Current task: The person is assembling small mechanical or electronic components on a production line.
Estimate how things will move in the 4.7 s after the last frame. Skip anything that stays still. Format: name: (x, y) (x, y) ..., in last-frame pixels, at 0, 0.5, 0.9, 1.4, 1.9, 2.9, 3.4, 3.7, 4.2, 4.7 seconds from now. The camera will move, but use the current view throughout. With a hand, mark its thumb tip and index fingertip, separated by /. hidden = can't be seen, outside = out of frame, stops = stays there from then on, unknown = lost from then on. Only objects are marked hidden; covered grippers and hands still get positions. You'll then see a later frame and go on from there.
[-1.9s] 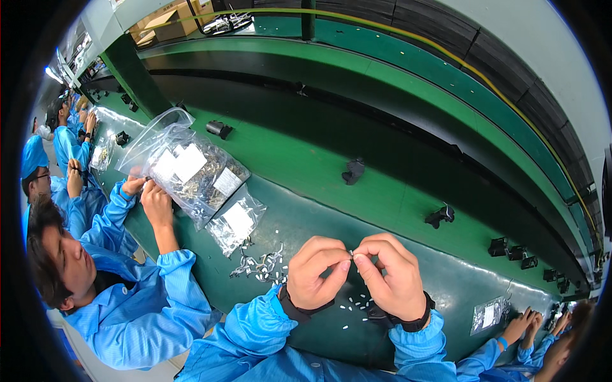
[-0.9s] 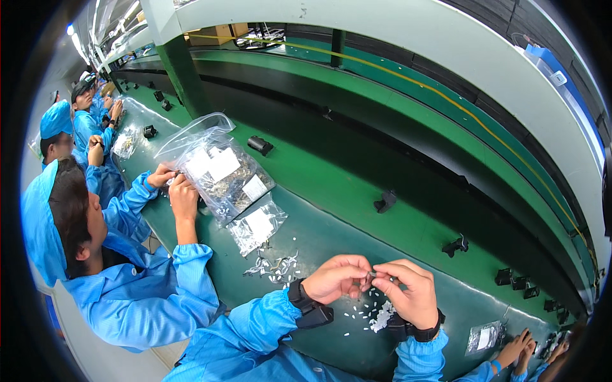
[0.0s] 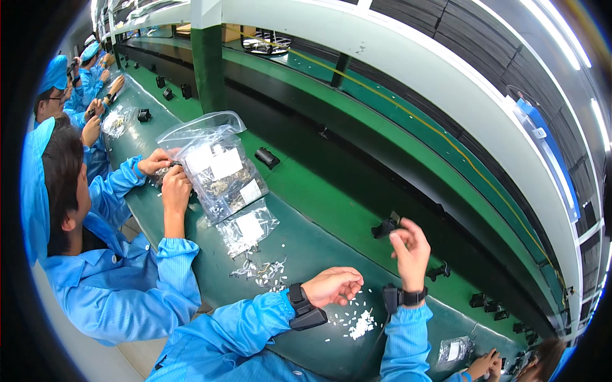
black plastic housing: (385, 227) (367, 267) (410, 289) (436, 278) (388, 259) (415, 278) (411, 273) (405, 267) (406, 264) (414, 277)
small bent metal lever: (394, 216) (418, 240) (448, 271) (453, 271) (434, 285) (393, 310) (395, 298) (390, 294) (375, 293) (372, 299)
left hand: (358, 276)/(360, 285) (351, 278)/(355, 250) (364, 289)/(373, 281) (390, 279)/(406, 259) (385, 280)/(388, 224) (397, 279)/(402, 260) (393, 274)/(401, 254) (389, 266)/(396, 246) (390, 267)/(397, 245) (388, 277)/(401, 263)
right hand: (388, 240)/(400, 222) (346, 281)/(382, 235) (421, 304)/(454, 273) (408, 299)/(456, 268) (416, 303)/(422, 289) (396, 311)/(417, 279) (395, 302)/(415, 270) (393, 299)/(409, 267) (379, 298)/(398, 265) (376, 310)/(385, 296)

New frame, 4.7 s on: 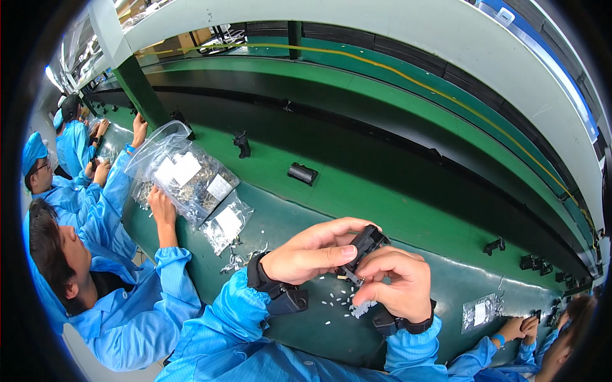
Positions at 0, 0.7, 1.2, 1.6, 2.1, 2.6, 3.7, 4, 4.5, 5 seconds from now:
black plastic housing: (363, 250) (368, 256) (358, 253) (372, 248) (383, 262) (397, 267) (389, 254) (380, 272) (379, 250) (380, 266)
small bent metal lever: (346, 277) (352, 278) (354, 276) (358, 264) (363, 260) hidden (371, 265) (370, 282) (366, 268) hidden
left hand: (352, 250)/(378, 228) (361, 253)/(381, 236) (362, 247)/(377, 232) (361, 237)/(376, 229) (375, 288)/(387, 246) (369, 276)/(390, 243) (358, 261)/(376, 242) (358, 278)/(381, 260) (357, 268)/(378, 248) (342, 259)/(362, 247)
right hand: (354, 289)/(363, 271) (365, 293)/(373, 283) (375, 289)/(376, 276) (372, 285)/(376, 264) (377, 274)/(381, 253) (382, 271)/(379, 258) (377, 272)/(378, 261) (376, 287)/(374, 277) (372, 277)/(371, 266) (367, 263)/(376, 254)

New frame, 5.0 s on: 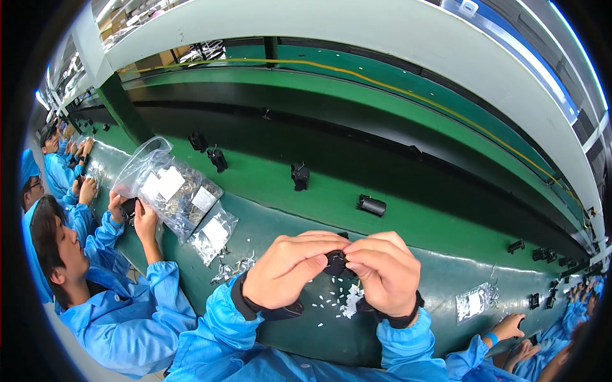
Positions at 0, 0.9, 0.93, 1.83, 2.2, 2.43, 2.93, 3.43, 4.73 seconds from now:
black plastic housing: (337, 260) (339, 227) (340, 227) (308, 227) (339, 216) (314, 194) (385, 215) stops
black plastic housing: (372, 205) (372, 205) (372, 205) (372, 205) (404, 216) (401, 221) (368, 253) (339, 234) (340, 247)
left hand: (323, 261)/(342, 247) (337, 256)/(338, 244) (338, 256)/(337, 245) (307, 241)/(308, 235) (338, 216)/(340, 224) (315, 198)/(317, 200) (308, 194)/(299, 184) (353, 247)/(342, 224) (325, 265)/(329, 252)
right hand: (349, 263)/(355, 253) (356, 254)/(356, 250) (356, 253)/(357, 249) (329, 286)/(337, 266) (396, 219)/(411, 200) (390, 226)/(402, 211) (357, 275)/(359, 225) (345, 256)/(358, 205) (360, 256)/(355, 244)

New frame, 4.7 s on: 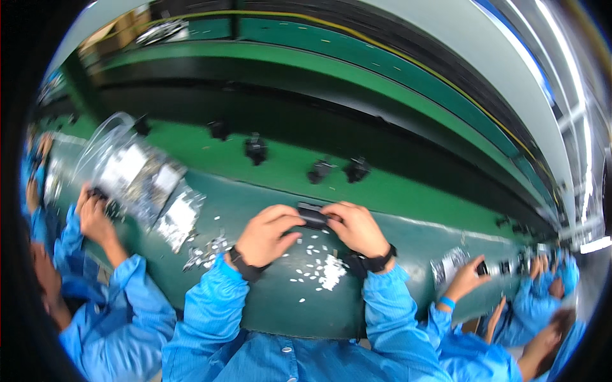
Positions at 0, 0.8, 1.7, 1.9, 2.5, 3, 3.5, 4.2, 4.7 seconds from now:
small bent metal lever: hidden hidden (203, 238) (229, 253) (343, 247) (329, 251) (326, 251) (329, 262) (326, 264)
left hand: (299, 236)/(301, 222) (204, 236)/(206, 223) (200, 243)/(198, 238) (219, 251)/(217, 245) (333, 251)/(330, 243) (320, 252)/(318, 252) (317, 250)/(316, 253) (322, 264)/(324, 260) (311, 255)/(310, 254)
right hand: (333, 224)/(327, 212) (350, 272)/(348, 261) (349, 281)/(348, 269) (352, 276)/(351, 266) (342, 257)/(340, 248) (339, 259)/(338, 256) (339, 255)/(337, 254) (333, 266)/(334, 257) (335, 262)/(336, 260)

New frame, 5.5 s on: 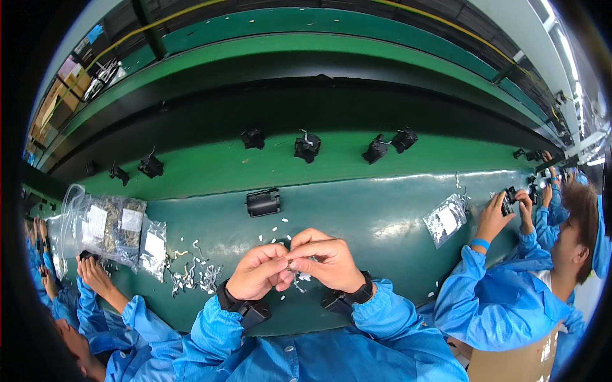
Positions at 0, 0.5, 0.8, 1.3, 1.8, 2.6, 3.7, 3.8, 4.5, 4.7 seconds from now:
black plastic housing: (263, 202) (263, 202) (265, 201) (271, 231) (282, 228) (279, 233) (279, 245) (279, 245) (267, 235) (270, 242)
small bent metal lever: (289, 262) (286, 225) (317, 214) (304, 194) (315, 242) (299, 238) (294, 239) (294, 239) (300, 243) (300, 241)
left hand: (283, 258)/(286, 266) (261, 225)/(251, 200) (274, 222)/(262, 211) (266, 219)/(262, 207) (264, 201)/(263, 189) (267, 225)/(274, 202) (272, 226)/(279, 205) (272, 226)/(278, 205) (259, 217)/(264, 198) (262, 221)/(268, 201)
right hand: (293, 264)/(287, 253) (301, 229)/(297, 224) (328, 223)/(330, 214) (320, 195)/(325, 187) (328, 240)/(331, 228) (307, 243)/(303, 232) (306, 238)/(303, 232) (304, 239)/(302, 233) (313, 239)/(310, 231) (313, 238)/(310, 230)

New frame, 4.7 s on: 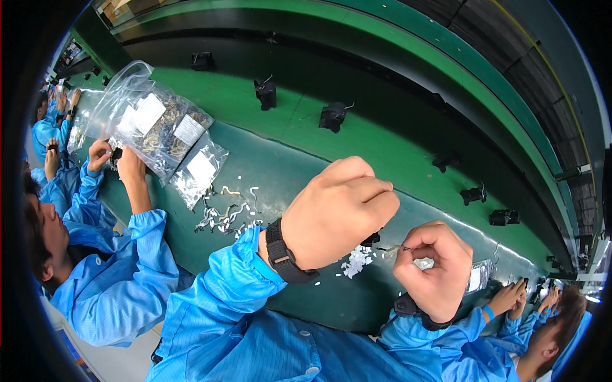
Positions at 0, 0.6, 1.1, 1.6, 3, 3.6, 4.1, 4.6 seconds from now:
black plastic housing: (371, 239) (376, 235) (404, 234) (416, 213) (447, 253) (441, 266) stops
small bent metal lever: (391, 248) (391, 242) (428, 226) (467, 208) hidden hidden (394, 206) (341, 215)
left hand: (370, 213)/(389, 199) (372, 209)/(389, 194) (403, 215)/(410, 202) (425, 229)/(430, 164) (380, 284)/(381, 258) (352, 294)/(326, 259) (354, 297)/(316, 250) (348, 303)/(332, 268)
right hand: (403, 251)/(409, 244) (392, 244)/(399, 237) (440, 241)/(462, 248) (474, 231)/(495, 225) (441, 261)/(475, 239) (347, 228)/(351, 190) (409, 235)/(397, 206) (356, 241)/(350, 217)

